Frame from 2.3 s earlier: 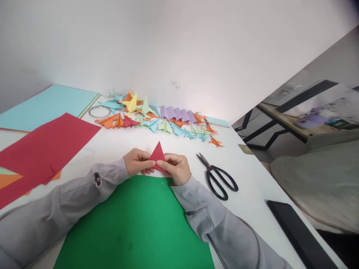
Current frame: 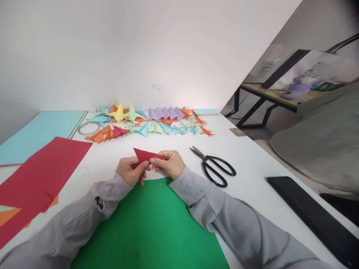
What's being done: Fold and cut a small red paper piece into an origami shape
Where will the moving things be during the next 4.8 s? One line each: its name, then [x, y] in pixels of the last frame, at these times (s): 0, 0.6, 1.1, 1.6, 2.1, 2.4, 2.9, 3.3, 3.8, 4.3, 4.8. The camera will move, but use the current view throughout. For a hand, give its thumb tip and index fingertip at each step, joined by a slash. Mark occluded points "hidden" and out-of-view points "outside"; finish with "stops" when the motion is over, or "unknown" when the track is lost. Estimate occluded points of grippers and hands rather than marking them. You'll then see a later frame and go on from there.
small folded red paper: [145, 156] [144, 157] [144, 154] [145, 153] [150, 153] [142, 152] [146, 152] [145, 141] [147, 142] [146, 145] [149, 149]
left hand: [152, 160]/[149, 168] [157, 166]/[150, 171] [156, 164]/[146, 170] [154, 160]/[149, 166] [157, 162]/[150, 170] [148, 160]/[144, 165] [147, 159]/[143, 165] [147, 146]/[141, 149] [144, 138]/[142, 145] [141, 137]/[139, 141] [146, 141]/[143, 144]
right hand: [149, 158]/[154, 163] [148, 161]/[155, 166] [146, 160]/[160, 164] [156, 147]/[161, 160] [147, 160]/[157, 167] [164, 147]/[174, 154] [151, 158]/[157, 159] [142, 150]/[146, 148] [139, 147]/[141, 155] [136, 151]/[145, 161] [142, 147]/[147, 165]

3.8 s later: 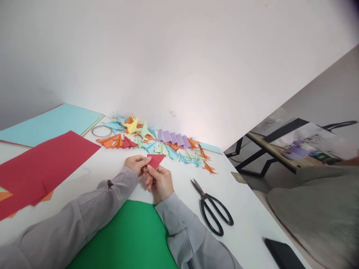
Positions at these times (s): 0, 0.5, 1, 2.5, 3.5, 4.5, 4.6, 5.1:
small folded red paper: [155, 161] [153, 164] [155, 168] [155, 169] [150, 183] [151, 180] [153, 178] [164, 171]
left hand: [154, 156]/[149, 162] [151, 154]/[147, 157] [154, 159]/[150, 161] [150, 160]/[147, 165] [153, 173]/[150, 175] [151, 173]/[151, 175] [151, 173]/[150, 176] [149, 171]/[148, 173]
right hand: [147, 164]/[145, 171] [143, 167]/[147, 179] [149, 164]/[149, 184] [150, 165]/[147, 182] [153, 169]/[153, 173] [157, 165]/[157, 172] [160, 163]/[160, 170] [166, 159]/[166, 167]

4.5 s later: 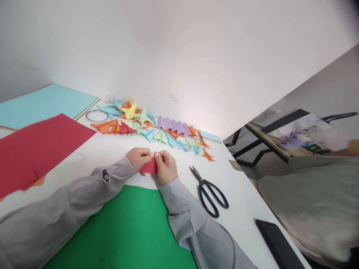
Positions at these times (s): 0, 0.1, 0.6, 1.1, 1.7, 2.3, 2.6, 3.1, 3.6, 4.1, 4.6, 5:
small folded red paper: [150, 167] [152, 164] [163, 157] [153, 164] [159, 160] [150, 162] [148, 166] [149, 158] [153, 154] [153, 147] [155, 151] [151, 156]
left hand: [150, 159]/[150, 162] [149, 160]/[149, 162] [148, 158]/[146, 160] [154, 159]/[151, 161] [156, 156]/[144, 165] [156, 154]/[150, 157] [154, 154]/[148, 159] [153, 148]/[146, 152] [153, 151]/[150, 150] [152, 147]/[151, 145] [156, 159]/[151, 141] [156, 152]/[153, 154]
right hand: [156, 151]/[156, 159] [159, 149]/[159, 157] [166, 145]/[166, 154] [155, 152]/[155, 157] [162, 148]/[164, 155] [157, 151]/[156, 157] [151, 154]/[156, 163] [163, 148]/[167, 159] [167, 146]/[168, 158] [158, 152]/[163, 151] [154, 153]/[157, 158] [153, 155]/[156, 161]

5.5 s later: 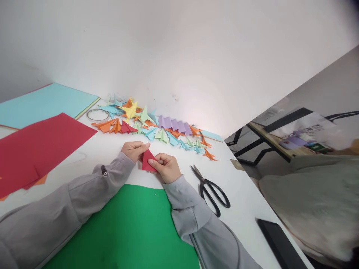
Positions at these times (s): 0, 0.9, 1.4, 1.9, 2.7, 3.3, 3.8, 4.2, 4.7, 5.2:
small folded red paper: [148, 161] [157, 148] [150, 140] [158, 148] [152, 144] [161, 164] [161, 159] [159, 150] [156, 147] [153, 144]
left hand: [151, 144]/[145, 153] [155, 152]/[150, 158] [149, 143]/[143, 150] [155, 153]/[150, 160] [150, 141]/[143, 150] [158, 160]/[154, 163] [158, 154]/[151, 159] [157, 149]/[148, 155] [154, 148]/[149, 158] [152, 143]/[148, 150]
right hand: [147, 160]/[152, 164] [154, 153]/[156, 158] [165, 146]/[160, 158] [155, 152]/[155, 157] [160, 149]/[159, 165] [160, 150]/[160, 159] [174, 145]/[163, 154] [158, 151]/[157, 160] [156, 150]/[158, 158] [159, 149]/[158, 151]

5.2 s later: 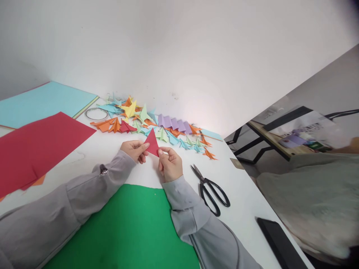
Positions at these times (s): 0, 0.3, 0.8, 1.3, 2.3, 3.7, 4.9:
small folded red paper: [152, 143] [157, 150] [154, 152] stops
left hand: [152, 143]/[147, 149] [156, 148]/[153, 147] [157, 155]/[158, 151] [159, 154]/[159, 152] [159, 151]/[155, 153] [155, 149]/[152, 154] [158, 150]/[158, 151]

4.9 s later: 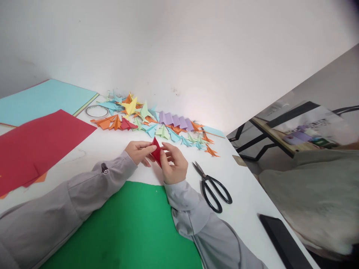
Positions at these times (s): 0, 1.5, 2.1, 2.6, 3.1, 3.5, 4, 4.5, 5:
small folded red paper: [156, 151] [154, 150] [155, 148] [154, 148] [152, 150] [152, 154] [153, 158] stops
left hand: [159, 147]/[159, 148] [149, 135]/[159, 139] [151, 140]/[158, 140] [156, 151]/[159, 140] [155, 141]/[153, 141] [157, 147]/[156, 146] [157, 151]/[157, 150] stops
right hand: [163, 152]/[160, 144] [149, 156]/[150, 149] [150, 156]/[152, 147] [155, 151]/[160, 147] [157, 150]/[159, 151] stops

